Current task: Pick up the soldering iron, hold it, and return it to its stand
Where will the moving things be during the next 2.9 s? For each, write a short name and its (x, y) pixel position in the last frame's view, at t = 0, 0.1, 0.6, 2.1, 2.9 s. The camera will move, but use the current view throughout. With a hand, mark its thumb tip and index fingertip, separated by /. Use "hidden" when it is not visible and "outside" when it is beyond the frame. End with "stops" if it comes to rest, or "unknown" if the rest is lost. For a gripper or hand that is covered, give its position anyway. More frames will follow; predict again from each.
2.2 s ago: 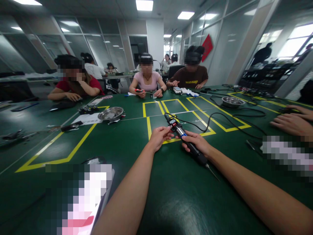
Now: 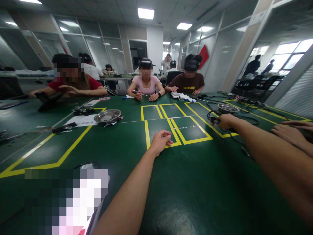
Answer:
black corded soldering iron (electric screwdriver style) with blue band: (223, 123) (223, 123) (184, 144) (184, 147) (185, 148)
left hand: (172, 136)/(171, 135) (172, 135)/(171, 135) (162, 126)/(167, 131) (167, 131)/(168, 133) (168, 132)/(170, 132)
right hand: (219, 125)/(219, 124) (215, 125)/(216, 123) (179, 136)/(176, 133) (180, 141)/(176, 139) (182, 138)/(176, 140)

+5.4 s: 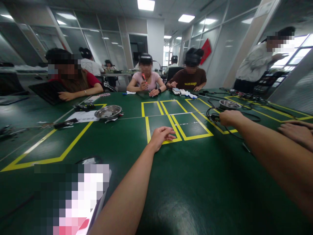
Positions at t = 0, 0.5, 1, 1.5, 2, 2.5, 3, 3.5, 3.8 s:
black corded soldering iron (electric screwdriver style) with blue band: hidden hidden (215, 121) (177, 142) (180, 143) stops
left hand: (172, 129)/(173, 130) (171, 129)/(173, 130) (171, 129)/(172, 130) (163, 123)/(163, 126) (166, 125)/(163, 129) stops

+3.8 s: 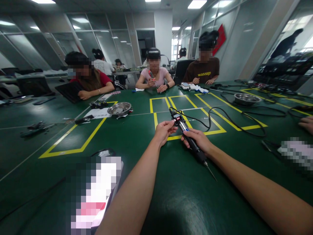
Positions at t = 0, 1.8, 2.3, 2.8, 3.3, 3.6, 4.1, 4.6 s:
black corded soldering iron (electric screwdriver style) with blue band: (190, 138) hidden (235, 115) (221, 117) (189, 137) (190, 141) stops
left hand: (174, 122)/(172, 124) (177, 126)/(177, 124) (177, 126)/(176, 124) (177, 126)/(176, 125) (169, 118)/(173, 123) (168, 117)/(174, 123) (173, 119)/(175, 125) (176, 121)/(175, 125)

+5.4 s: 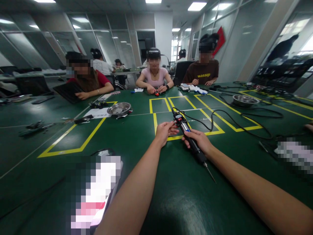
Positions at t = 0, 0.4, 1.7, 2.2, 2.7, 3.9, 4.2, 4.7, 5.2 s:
black corded soldering iron (electric screwdriver style) with blue band: (190, 140) (191, 140) (230, 117) (232, 116) (223, 119) (191, 139) stops
left hand: (175, 122)/(174, 125) (175, 122)/(174, 125) (180, 128)/(177, 126) (179, 128)/(177, 126) (177, 124)/(177, 127) stops
right hand: (186, 133)/(184, 134) (185, 134)/(184, 137) (222, 117)/(226, 116) (232, 117)/(231, 117) (216, 116)/(218, 118) (187, 134)/(186, 136) stops

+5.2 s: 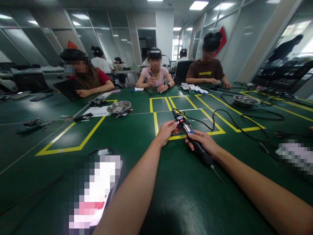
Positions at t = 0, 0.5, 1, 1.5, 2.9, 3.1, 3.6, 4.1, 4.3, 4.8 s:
left hand: (179, 124)/(179, 124) (176, 123)/(177, 124) (178, 121)/(179, 125) (179, 117)/(181, 122) (177, 121)/(179, 124) (176, 122)/(179, 125) stops
right hand: (189, 135)/(187, 138) (188, 135)/(185, 134) (189, 133)/(186, 134) (191, 128)/(188, 132) (197, 130)/(192, 129) (207, 136)/(201, 134) (208, 140)/(204, 142) (211, 123)/(197, 123) (206, 124)/(205, 133) (183, 131)/(179, 134)

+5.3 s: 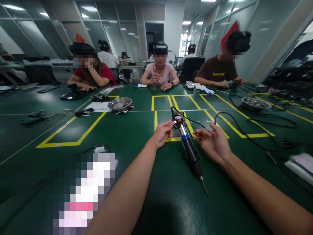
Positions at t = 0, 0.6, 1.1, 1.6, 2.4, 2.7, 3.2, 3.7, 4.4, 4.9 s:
black corded soldering iron (electric screwdriver style) with blue band: (187, 144) (188, 144) (189, 145) (189, 145) (248, 112) (246, 118) (227, 121) (189, 139) stops
right hand: (212, 122)/(213, 138) (187, 134)/(187, 131) (190, 142)/(192, 142) (188, 142)/(190, 139) (238, 114)/(238, 112) (241, 121)/(242, 121) (219, 116)/(220, 114) (187, 130)/(187, 129) (188, 133)/(188, 131) (188, 132)/(188, 131)

